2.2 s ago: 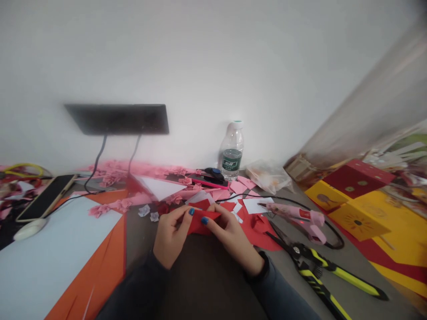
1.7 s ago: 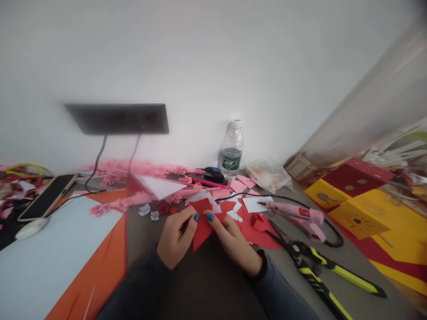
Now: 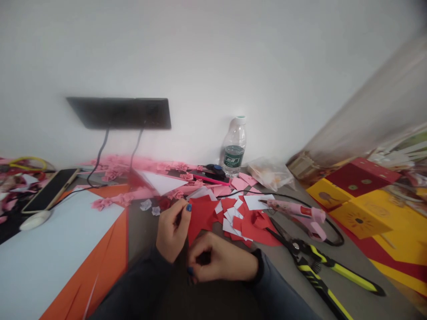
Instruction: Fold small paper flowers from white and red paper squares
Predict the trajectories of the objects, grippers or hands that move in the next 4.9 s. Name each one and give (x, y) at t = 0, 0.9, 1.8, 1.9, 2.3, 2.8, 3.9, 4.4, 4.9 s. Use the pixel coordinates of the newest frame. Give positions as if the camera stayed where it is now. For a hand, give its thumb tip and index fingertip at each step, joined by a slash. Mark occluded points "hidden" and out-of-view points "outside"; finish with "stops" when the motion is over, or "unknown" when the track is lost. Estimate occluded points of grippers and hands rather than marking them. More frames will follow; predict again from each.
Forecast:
red paper square: (197, 221) (203, 213) (199, 202) (200, 203) (203, 214) (204, 212) (185, 211) (179, 219) (178, 219)
left hand: (189, 205)/(189, 220) (193, 205)/(196, 214) (187, 201)/(191, 209) (187, 202)/(191, 210) (196, 205)/(195, 216) (195, 206)/(193, 226) (195, 206)/(191, 213) (193, 212)/(193, 218) (185, 210)/(187, 210)
right hand: (187, 270)/(196, 284) (198, 219)/(196, 224) (242, 188)/(240, 210) (232, 195)/(227, 213) (201, 215)/(205, 232) (210, 208)/(216, 232) (202, 220)/(191, 236) (202, 224)/(195, 244) (206, 222)/(195, 242)

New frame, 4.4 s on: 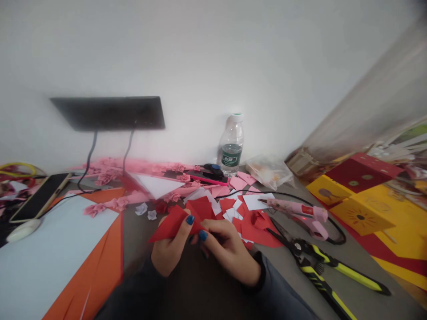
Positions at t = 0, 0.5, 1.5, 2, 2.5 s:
red paper square: (175, 225) (174, 225) (192, 220) (196, 219) (189, 215)
left hand: (189, 216)/(190, 223) (181, 214)/(183, 214) (186, 212)/(193, 220) (176, 207)/(178, 239) (201, 217)/(196, 237)
right hand: (198, 231)/(192, 251) (203, 228)/(192, 249) (204, 225)/(220, 240) (212, 215)/(221, 235) (205, 222)/(208, 238)

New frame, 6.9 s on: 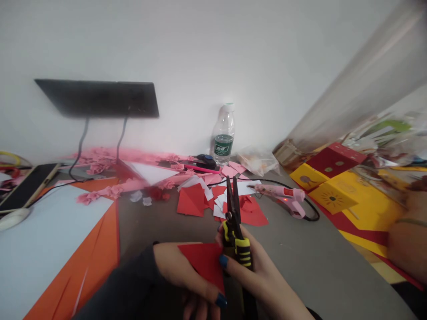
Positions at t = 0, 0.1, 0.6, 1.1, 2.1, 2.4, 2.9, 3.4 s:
red paper square: (206, 261) (206, 263) (219, 246) (220, 261) (193, 200) (192, 201) (192, 197) (195, 200)
black and yellow snips: (236, 233) (234, 232) (245, 227) (243, 223) (221, 254) (231, 242) (227, 242) (230, 230)
left hand: (230, 313)/outside (231, 307)/outside (223, 235)/(214, 269) (229, 249)/(220, 265) (206, 204)/(199, 230) (209, 206)/(198, 215) (207, 204)/(197, 214) (212, 213)/(207, 211)
right hand: (217, 257)/(217, 238) (217, 260)/(216, 238) (226, 242)/(227, 228) (226, 243)/(224, 227) (214, 286)/(203, 255) (218, 263)/(208, 242) (217, 259)/(209, 242) (225, 248)/(213, 241)

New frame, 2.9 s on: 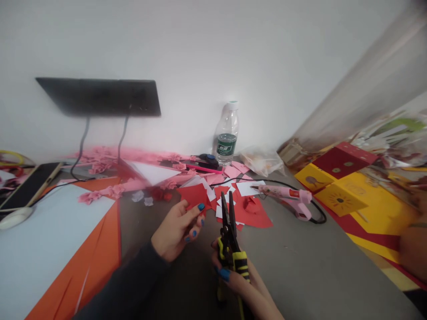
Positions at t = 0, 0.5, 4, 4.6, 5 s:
black and yellow snips: (230, 244) (233, 232) (224, 261) stops
left hand: (210, 206)/(199, 215) (215, 215)/(210, 213) (212, 216)/(200, 248) (208, 218)/(201, 249) (209, 219)/(200, 251)
right hand: (220, 262)/(211, 243) (228, 250)/(215, 243) (209, 294)/(207, 280) (199, 273)/(202, 274) (208, 302)/(208, 285)

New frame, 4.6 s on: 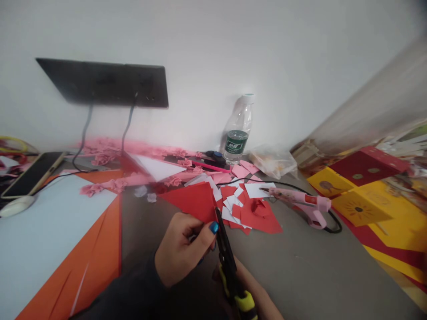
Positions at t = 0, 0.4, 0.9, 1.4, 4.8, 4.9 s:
red paper square: (195, 201) (194, 201) (193, 201) (193, 201) (202, 210) (204, 210)
black and yellow snips: (229, 267) (229, 267) (228, 268) (227, 268) hidden (295, 249)
left hand: (216, 221)/(207, 255) (217, 222)/(205, 257) (217, 221)/(203, 259) (216, 223)/(205, 258) (219, 223)/(213, 266) (219, 222)/(215, 263)
right hand: (201, 275)/(203, 276) (211, 309)/(211, 289) unknown

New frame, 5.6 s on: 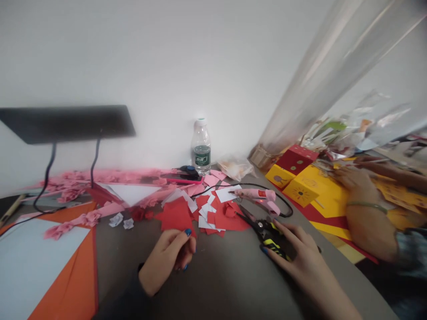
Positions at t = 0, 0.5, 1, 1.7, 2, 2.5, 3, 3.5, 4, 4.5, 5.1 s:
small red paper flower: (230, 210) (230, 210) (231, 209) (176, 215) (172, 213) (173, 216) (173, 217) (190, 227) (221, 205) (227, 207) (234, 208)
pink hot glue gun: (260, 195) (260, 195) (260, 195) (260, 195) (260, 195) (260, 195) (260, 195) (260, 195) (261, 192) (268, 191) (264, 193)
left hand: (193, 229)/(193, 252) (190, 224)/(196, 237) (203, 238)/(209, 256) (174, 216)/(180, 212) (170, 209)/(172, 197) (171, 210)/(173, 203) (173, 212)/(176, 207) (186, 227)/(189, 228) (215, 217)/(228, 212) (215, 211)/(225, 202) (227, 218)/(239, 207)
right hand: (268, 244)/(269, 220) (277, 248)/(271, 232) (231, 212)/(226, 202) (176, 215)/(170, 215) (179, 206)/(173, 202) (176, 214)/(171, 213) (177, 212)/(175, 215) (274, 210)/(276, 201) (266, 202)/(259, 194) (271, 201)/(265, 193) (268, 202)/(261, 196)

